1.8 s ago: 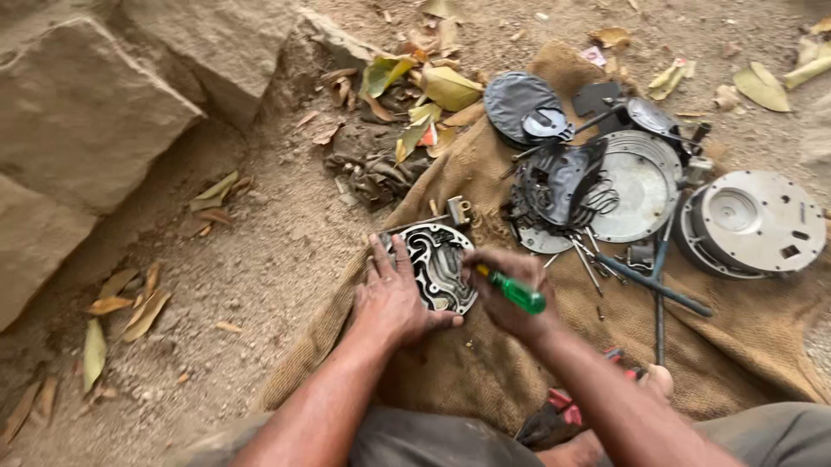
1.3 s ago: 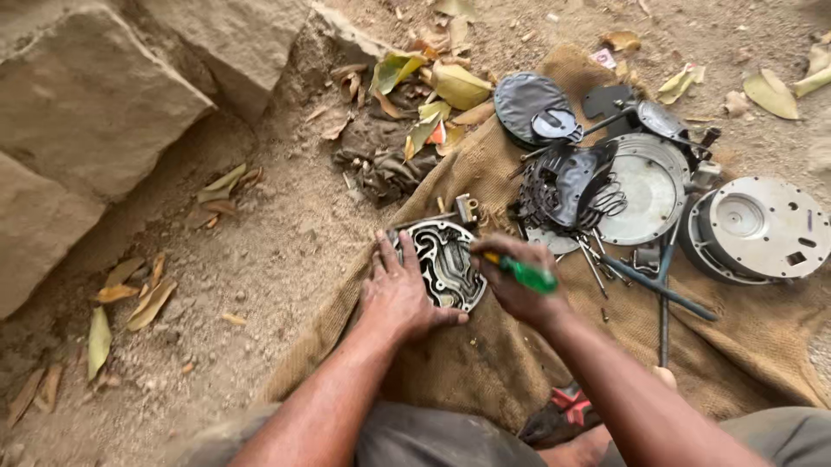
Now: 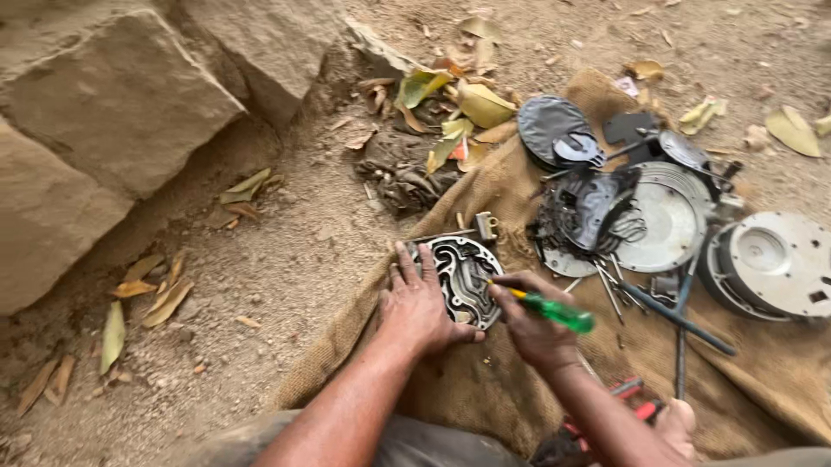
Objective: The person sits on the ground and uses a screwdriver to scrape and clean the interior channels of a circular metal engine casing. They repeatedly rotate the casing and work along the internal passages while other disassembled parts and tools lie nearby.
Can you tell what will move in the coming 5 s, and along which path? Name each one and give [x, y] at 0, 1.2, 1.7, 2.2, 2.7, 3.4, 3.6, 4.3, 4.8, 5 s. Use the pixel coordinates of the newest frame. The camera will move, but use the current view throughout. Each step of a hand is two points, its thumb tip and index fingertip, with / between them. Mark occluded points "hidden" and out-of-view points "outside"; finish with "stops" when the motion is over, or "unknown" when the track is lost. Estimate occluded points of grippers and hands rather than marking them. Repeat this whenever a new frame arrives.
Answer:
green-handled screwdriver: [532, 301] [506, 298] [517, 261] [521, 260] [525, 268] [520, 234] [526, 252] [506, 309] [541, 285] [530, 281]
right hand: [496, 276]/[497, 269] [471, 281]/[468, 270] [475, 252]/[473, 248] [476, 254]/[475, 248] [480, 255]/[478, 246] [477, 236]/[473, 236] [480, 249]/[479, 244] [481, 282]/[470, 277] [498, 263]/[496, 253] [487, 267]/[484, 256]

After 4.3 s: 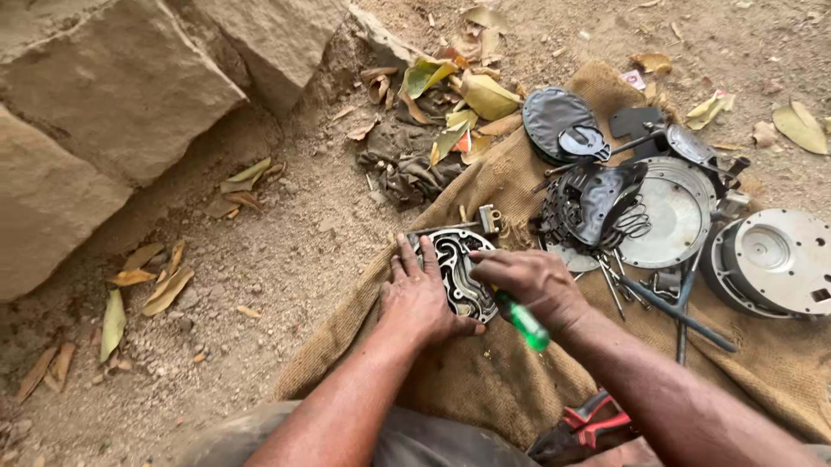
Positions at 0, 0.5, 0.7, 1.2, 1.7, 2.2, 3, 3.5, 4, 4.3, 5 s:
green-handled screwdriver: [509, 306] [544, 282] [533, 278] [497, 298] [488, 314] [485, 305] [467, 319] [522, 290] [458, 319] [519, 289] [546, 255]
left hand: [481, 333]/[416, 233] [483, 332]/[417, 233] [484, 332]/[418, 233] [481, 328]/[417, 233] [479, 329]/[417, 235] [479, 328]/[418, 238] [451, 290]/[419, 231] [486, 328]/[419, 231] [452, 293]/[422, 233] [481, 336]/[418, 235] [476, 329]/[418, 230]
right hand: [484, 279]/[473, 274] [501, 260]/[499, 250] [490, 264]/[488, 252] [468, 271]/[467, 264] [468, 283]/[464, 277] [468, 279]/[461, 268] [458, 290]/[454, 272] [481, 264]/[480, 260] [454, 288]/[450, 279] [483, 275]/[478, 269] [496, 246]/[494, 240]

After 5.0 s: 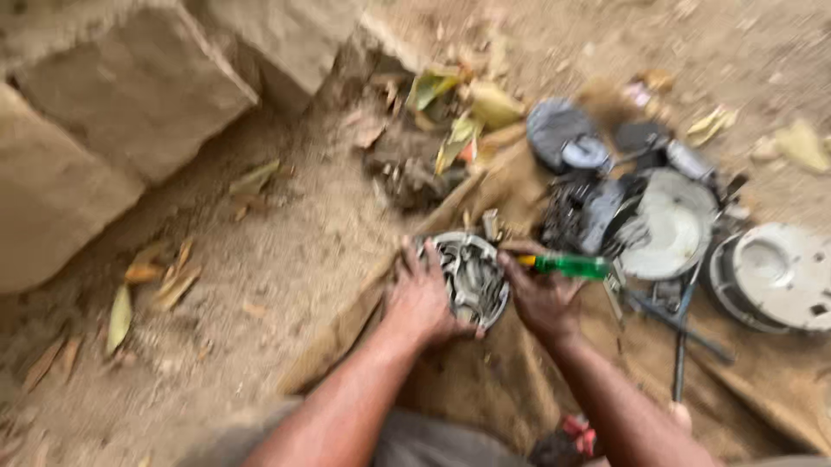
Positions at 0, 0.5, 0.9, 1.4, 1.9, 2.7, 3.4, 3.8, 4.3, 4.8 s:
green-handled screwdriver: [548, 263] [564, 248] [558, 251] [534, 266] [503, 211] [532, 218] [560, 274] [509, 289] [518, 337] [578, 278]
left hand: [477, 336]/[422, 237] [482, 338]/[420, 238] [482, 337]/[421, 237] [483, 339]/[420, 239] [480, 341]/[423, 238] [483, 340]/[422, 238] [485, 336]/[421, 238] [484, 335]/[422, 237] [486, 329]/[423, 234] [460, 251]/[404, 225]
right hand: [499, 254]/[497, 248] [512, 241]/[510, 240] [505, 238]/[508, 239] [489, 249]/[488, 246] [472, 234]/[475, 230] [485, 229]/[487, 227] [504, 261]/[503, 260] [478, 258]/[479, 257] [482, 290]/[485, 286] [581, 299]/[584, 308]

